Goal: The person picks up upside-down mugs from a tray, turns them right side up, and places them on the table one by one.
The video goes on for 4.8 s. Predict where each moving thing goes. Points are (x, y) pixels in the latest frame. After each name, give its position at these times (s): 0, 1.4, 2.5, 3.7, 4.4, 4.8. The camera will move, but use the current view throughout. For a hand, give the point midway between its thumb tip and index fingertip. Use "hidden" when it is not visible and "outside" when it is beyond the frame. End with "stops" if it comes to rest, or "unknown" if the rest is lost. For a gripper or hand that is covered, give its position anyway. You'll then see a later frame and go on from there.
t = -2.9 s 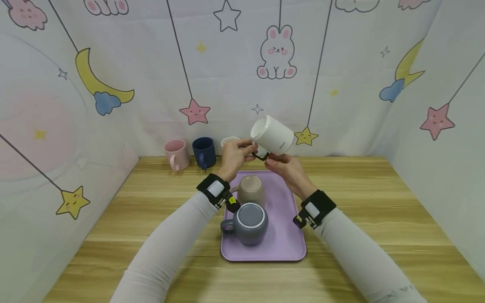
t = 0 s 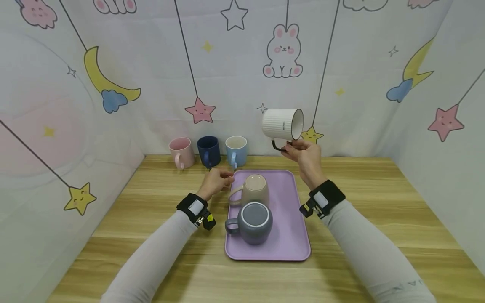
white ribbed mug with black handle: (283, 125) (275, 137) (271, 148) (267, 149) stops
right hand: (282, 144) (275, 151) (271, 160) (262, 156) (262, 155) (268, 155)

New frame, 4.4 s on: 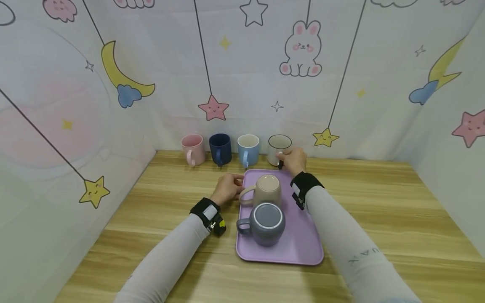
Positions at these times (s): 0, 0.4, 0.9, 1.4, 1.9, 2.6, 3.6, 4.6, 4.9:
white ribbed mug with black handle: (279, 149) (291, 152) stops
beige mug: (268, 189) (268, 189) (268, 189) (268, 189) (268, 189) (268, 189) (267, 189) (270, 180) (272, 169)
left hand: (241, 183) (241, 183) (241, 182) (241, 182) (241, 181) (245, 177) (251, 189) (251, 175) (252, 168)
right hand: (274, 154) (281, 155) (296, 164) (301, 175) (301, 179) (301, 182) stops

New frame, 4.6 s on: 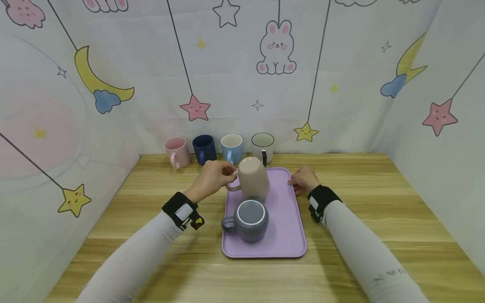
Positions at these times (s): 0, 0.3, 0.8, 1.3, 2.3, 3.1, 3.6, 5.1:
beige mug: (253, 178) (254, 167) (259, 156) (261, 143) (267, 132) (272, 127) (273, 125) (270, 128)
left hand: (233, 174) (233, 166) (238, 158) (240, 149) (247, 142) (253, 139) (255, 137) (257, 143)
right hand: (284, 181) (285, 181) (284, 181) (284, 181) (284, 175) (272, 154) (267, 148) (267, 148)

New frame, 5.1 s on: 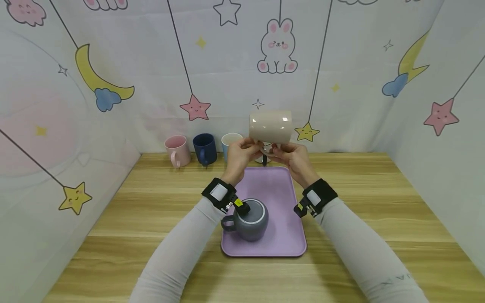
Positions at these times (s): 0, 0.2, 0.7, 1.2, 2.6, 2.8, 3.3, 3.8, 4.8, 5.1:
beige mug: (271, 127) (271, 128) (270, 129) (269, 127) (286, 124) (287, 124) (294, 126) (300, 128) (296, 148) (292, 145)
left hand: (257, 142) (257, 143) (257, 144) (253, 144) (226, 183) stops
right hand: (268, 148) (269, 148) (268, 150) (268, 147) (283, 145) (285, 144) (289, 145) (295, 147) (290, 166) (284, 161)

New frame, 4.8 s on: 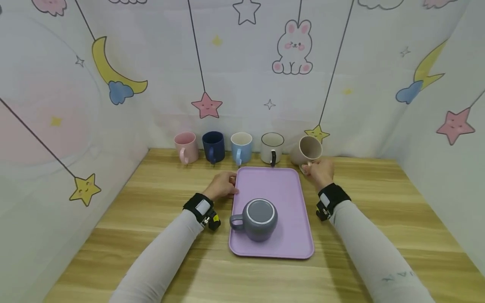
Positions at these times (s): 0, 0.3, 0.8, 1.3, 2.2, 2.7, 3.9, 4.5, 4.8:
left hand: (234, 183) (232, 183) (234, 183) (234, 183) (235, 182) (234, 182) (243, 185) (239, 212) (239, 217)
right hand: (299, 168) (294, 163) (292, 157) (296, 158) (295, 179) (292, 184) stops

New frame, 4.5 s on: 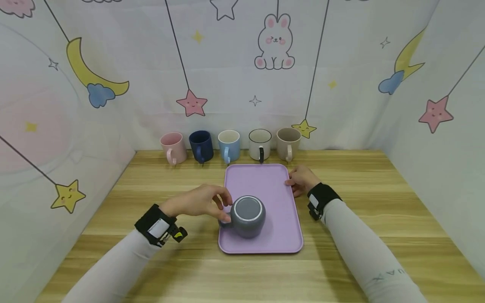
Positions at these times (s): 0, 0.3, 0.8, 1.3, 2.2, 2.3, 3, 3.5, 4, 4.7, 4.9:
round gray mug: (248, 216) (248, 216) (248, 216) (247, 211) (257, 186) (258, 182) (265, 168) (268, 161) (270, 149) (271, 140) (272, 138)
left hand: (226, 211) (226, 216) (225, 217) (226, 207) (235, 185) (237, 182) (242, 171) (245, 166) (249, 158) (253, 152) (254, 151)
right hand: (282, 180) (282, 180) (282, 179) (282, 179) (281, 180) (282, 180) (283, 179) (282, 176) (276, 171) (263, 159) (262, 157)

